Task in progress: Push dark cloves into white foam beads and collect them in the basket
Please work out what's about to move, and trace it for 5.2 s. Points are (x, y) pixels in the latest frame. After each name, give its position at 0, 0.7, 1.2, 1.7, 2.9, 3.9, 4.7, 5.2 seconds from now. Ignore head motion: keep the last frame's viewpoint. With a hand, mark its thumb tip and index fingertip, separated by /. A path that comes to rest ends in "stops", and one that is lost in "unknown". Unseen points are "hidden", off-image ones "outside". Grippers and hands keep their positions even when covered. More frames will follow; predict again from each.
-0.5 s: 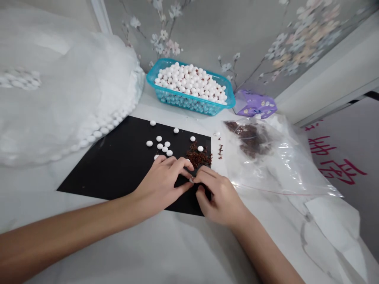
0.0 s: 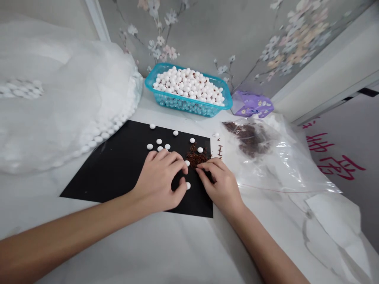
white foam bead: (188, 185) (195, 198) stops
white foam bead: hidden (190, 176) (190, 175) (189, 175) (189, 174) (166, 169) stops
white foam bead: (150, 146) (150, 146) (150, 146) (150, 146) (150, 146) (149, 148) (179, 186) (180, 186)
left hand: (184, 176)/(186, 173) (190, 177)/(193, 171) (191, 177)/(190, 170) (190, 177)/(188, 172) (188, 177)/(187, 170) (153, 151)/(157, 148) (178, 187)/(182, 181) (180, 188)/(185, 180)
right hand: (201, 170)/(197, 169) (205, 173)/(200, 172) (200, 178)/(193, 178) (198, 182)/(194, 184) (205, 179)/(196, 176) (215, 175)/(208, 176) (199, 181)/(198, 177) (189, 185)/(190, 181)

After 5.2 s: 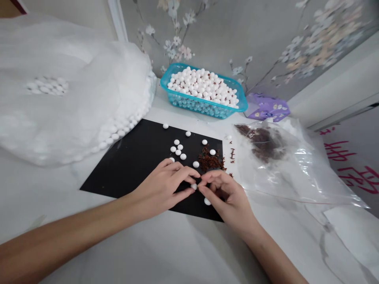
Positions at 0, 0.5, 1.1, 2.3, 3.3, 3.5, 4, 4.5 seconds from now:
white foam bead: (194, 186) (194, 186) (193, 185) (215, 189) stops
white foam bead: (173, 149) (173, 149) (173, 149) (177, 153) (191, 186) stops
left hand: (193, 188)/(198, 181) (193, 189)/(195, 181) (193, 187)/(190, 184) (177, 158)/(178, 154) (189, 186)/(196, 177) (189, 186)/(195, 176) (189, 189)/(192, 178) (191, 189)/(190, 179)
right hand: (202, 186)/(203, 182) (199, 186)/(204, 186) (195, 184)/(204, 187) (213, 181)/(203, 173) (206, 186)/(199, 185) (201, 188)/(194, 187) (200, 193)/(193, 191) (204, 202)/(192, 199)

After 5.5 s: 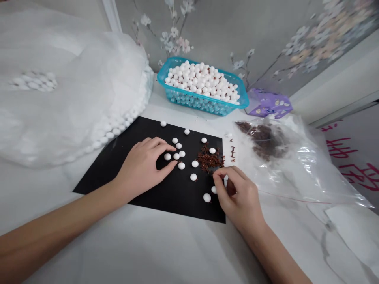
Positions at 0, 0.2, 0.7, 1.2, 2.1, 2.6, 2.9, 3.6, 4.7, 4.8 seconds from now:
white foam bead: (176, 156) (176, 156) (188, 195) (188, 195) (187, 196) (187, 186) (188, 180) (184, 172) stops
white foam bead: (182, 154) (182, 154) (182, 154) (182, 154) (182, 154) (182, 154) (182, 154) hidden (173, 157) (174, 160)
left hand: (174, 160)/(174, 152) (175, 161)/(174, 152) (189, 197)/(186, 193) (188, 199)/(184, 194) (188, 199)/(185, 197) (184, 190)/(186, 186) (180, 181)/(187, 176) (177, 164)/(185, 154) (170, 161)/(174, 159) (171, 162)/(174, 159)
right hand: (219, 177)/(216, 181) (218, 178)/(215, 181) (212, 188)/(207, 186) (199, 196)/(190, 197) (202, 211)/(190, 211) (240, 183)/(229, 178) (239, 185)/(226, 181) (233, 182)/(227, 183) (227, 190)/(227, 194) (225, 191)/(224, 196)

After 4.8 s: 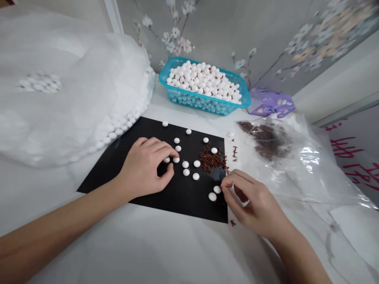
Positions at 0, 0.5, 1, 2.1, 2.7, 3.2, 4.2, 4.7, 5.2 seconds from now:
white foam bead: (176, 159) (190, 199) (191, 200) (190, 200) (191, 200) (191, 199) (186, 194) (187, 193) (186, 180)
white foam bead: (166, 159) (160, 154) stops
dark clove: (221, 187) (209, 191) (196, 201) (194, 200) (195, 200) (194, 198) hidden hidden hidden
left hand: (173, 162)/(176, 159) (190, 198)/(192, 195) (191, 202)/(188, 201) (189, 203)/(190, 203) (190, 203)/(191, 203) (189, 202)/(191, 202) (188, 200)/(180, 195) (186, 197)/(180, 194) (179, 177)/(192, 170)
right hand: (227, 191)/(227, 196) (217, 193)/(213, 198) (205, 203)/(199, 208) (204, 201)/(197, 206) (202, 199)/(197, 203) (201, 200)/(199, 205) (194, 204)/(185, 203) (197, 210)/(184, 203) (237, 179)/(224, 173)

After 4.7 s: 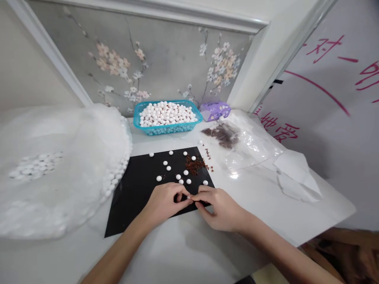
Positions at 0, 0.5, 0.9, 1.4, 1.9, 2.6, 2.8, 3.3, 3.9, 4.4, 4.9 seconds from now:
white foam bead: (189, 197) (185, 188) stops
white foam bead: (165, 163) (165, 163) (165, 163) (168, 168) (174, 172) (171, 172) (171, 172) (171, 173) (171, 172) (167, 169) (166, 169)
white foam bead: (169, 168) (169, 168) (169, 168) (169, 168) (178, 173) stops
left hand: (190, 200)/(185, 201) (180, 188)/(186, 180) (164, 172)/(165, 165) (167, 173)/(168, 170) (173, 173)/(171, 173) (171, 174)/(171, 174) (171, 174)/(171, 175) (171, 174)/(171, 176) (170, 173)/(170, 174) (166, 172)/(166, 172) (166, 173)/(166, 170)
right hand: (200, 204)/(190, 204) (217, 172)/(209, 171) (216, 170)/(209, 170) (214, 170)/(211, 173) (207, 175)/(204, 176) (174, 168)/(172, 170) (174, 169)/(173, 171) (178, 172)/(175, 173) (182, 169)/(175, 172) (214, 167)/(211, 167) (212, 169)/(211, 171)

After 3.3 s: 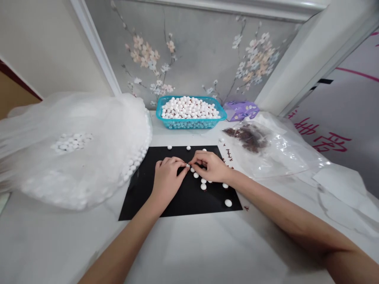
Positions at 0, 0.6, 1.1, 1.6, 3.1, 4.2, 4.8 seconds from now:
left hand: (187, 167)/(186, 169) (186, 166)/(186, 167) (182, 164)/(182, 164) (182, 165)/(182, 162) (193, 172)/(192, 172) stops
right hand: (195, 166)/(192, 167) (200, 164)/(192, 165) (236, 168)/(232, 167) (233, 169)/(231, 171) (198, 165)/(195, 167) (198, 168)/(195, 171) (200, 169)/(195, 173)

